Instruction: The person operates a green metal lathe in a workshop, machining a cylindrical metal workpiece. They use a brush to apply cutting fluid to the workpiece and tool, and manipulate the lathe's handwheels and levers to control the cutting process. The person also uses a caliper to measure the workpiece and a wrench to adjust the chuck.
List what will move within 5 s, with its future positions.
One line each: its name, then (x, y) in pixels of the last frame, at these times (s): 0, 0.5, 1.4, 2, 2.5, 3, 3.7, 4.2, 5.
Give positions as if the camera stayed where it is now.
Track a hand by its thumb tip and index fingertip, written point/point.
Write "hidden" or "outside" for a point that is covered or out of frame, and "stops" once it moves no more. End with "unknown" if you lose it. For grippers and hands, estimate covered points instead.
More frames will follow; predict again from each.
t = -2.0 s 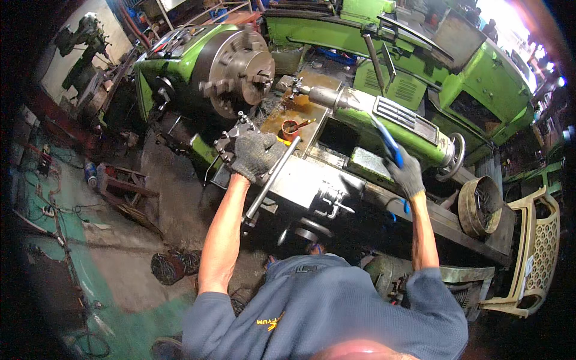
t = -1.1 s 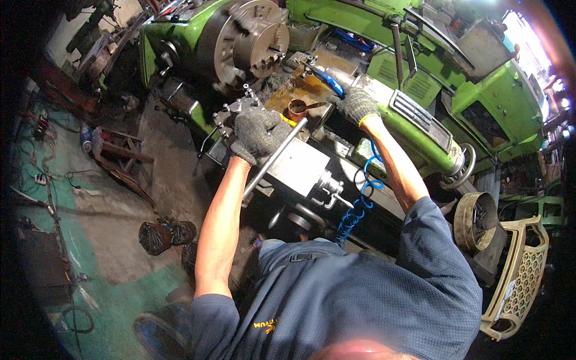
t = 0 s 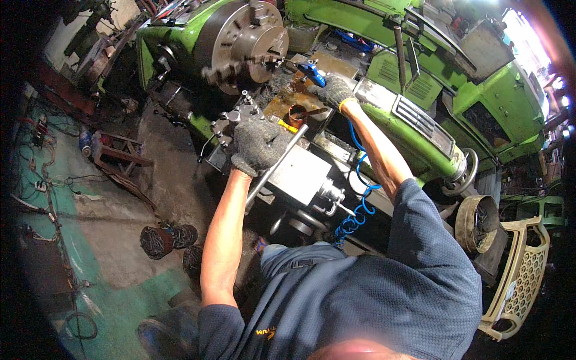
blue air blow gun with coiled hose: (314, 75) (317, 74) (326, 75) (329, 88) (428, 241) (440, 195) (435, 197) stops
red-handled brush: (314, 112) (314, 112) (314, 112) (314, 112) (314, 112) (314, 112) (314, 112) (313, 108) (304, 66)
left hand: (285, 137)/(272, 140) (285, 137)/(274, 140) (289, 131)/(275, 139) (281, 135)/(271, 139) (247, 135)/(249, 132) (251, 132)/(254, 125) (282, 154)/(273, 149) (292, 161)/(290, 154) (290, 162)/(285, 159)
right hand: (310, 89)/(319, 85) (312, 89)/(321, 88) (322, 88)/(331, 76) (325, 105)/(337, 102) (411, 237)/(413, 236) (432, 198)/(449, 198) (345, 145)/(355, 137) (338, 105)/(341, 107) (320, 65)/(326, 66)

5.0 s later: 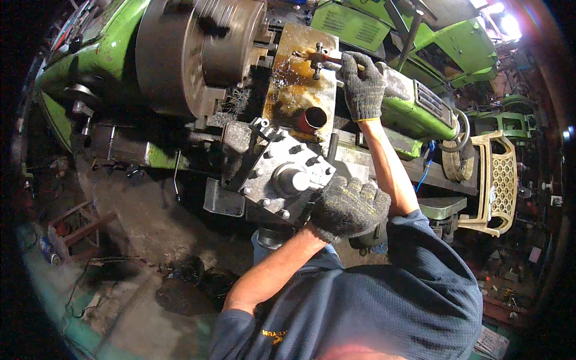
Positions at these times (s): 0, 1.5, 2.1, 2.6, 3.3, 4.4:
red-handled brush: (329, 60) (342, 119) stops
green lathe tailstock: (421, 108) (421, 108) (391, 116) (400, 119) (397, 116) (385, 97)
thin bent control lever with knob: (176, 177) (164, 172) (168, 166) stops
left hand: (376, 202)/(370, 201) (161, 189)/(163, 190) (305, 215)/(293, 176) (303, 204)/(303, 182) (306, 212)/(310, 193) (295, 187)/(318, 164)
right hand: (344, 56)/(346, 55) (410, 181)/(408, 184) (411, 150)/(412, 147) (414, 153)/(415, 152) (415, 159)/(415, 159) (410, 157)/(410, 157)

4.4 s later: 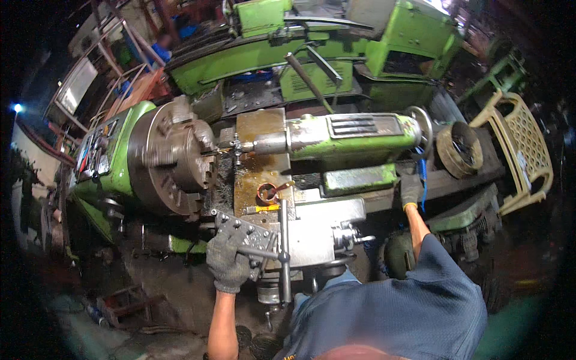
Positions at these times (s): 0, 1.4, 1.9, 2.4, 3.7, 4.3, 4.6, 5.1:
thin bent control lever with knob: (187, 252) (187, 252) (187, 252) (187, 252) (197, 246) stops
left hand: (239, 253)/(243, 233) (242, 237)/(237, 230) (242, 236)/(235, 228) (244, 242)/(239, 229) (194, 247)/(194, 249) (190, 254)/(182, 252) (189, 255)/(169, 248) (190, 257)/(174, 247)
right hand: (403, 180)/(405, 179) (342, 236)/(347, 217) (344, 246)/(338, 221) (351, 234)/(346, 218) (365, 236)/(358, 220) (362, 237)/(358, 219) (359, 237)/(357, 222) (358, 239)/(356, 223)

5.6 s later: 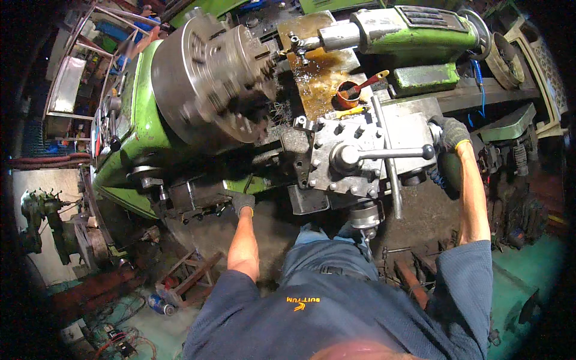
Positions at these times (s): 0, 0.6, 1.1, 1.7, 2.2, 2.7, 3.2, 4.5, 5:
left hand: (247, 200)/(236, 198) (245, 196)/(236, 195) (247, 196)/(234, 194) (247, 192)/(235, 189) (245, 195)/(230, 187) (251, 198)/(244, 198) (252, 200)/(234, 195) (251, 201)/(244, 203) (249, 201)/(243, 204)

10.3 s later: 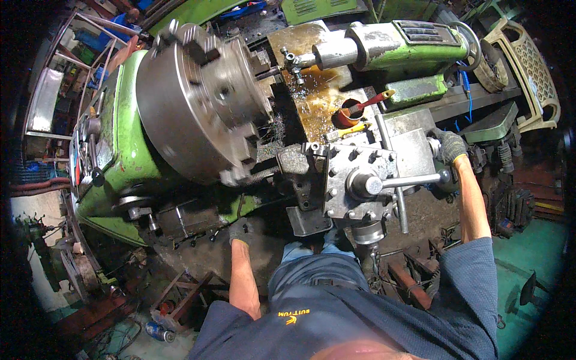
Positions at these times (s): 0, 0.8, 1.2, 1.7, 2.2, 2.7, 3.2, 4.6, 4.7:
thin bent control lever with knob: (239, 207) (239, 207) (239, 207) (240, 206) (239, 208) (250, 219) (254, 216) (299, 256) (299, 256)
left hand: (243, 217)/(241, 219) (242, 216)/(241, 219) (244, 218)/(241, 220) (243, 217)/(242, 219) (246, 219)/(245, 220) (263, 232)/(262, 235) (268, 228)/(263, 228) (370, 158)/(365, 158) (371, 157)/(364, 156)
right hand: (436, 152)/(432, 134) (437, 152)/(433, 133) (436, 152)/(433, 134) (437, 152)/(433, 134) (437, 151)/(433, 134) (436, 152)/(433, 133) (437, 152)/(434, 133) (420, 143)/(426, 133) (422, 144)/(427, 132)

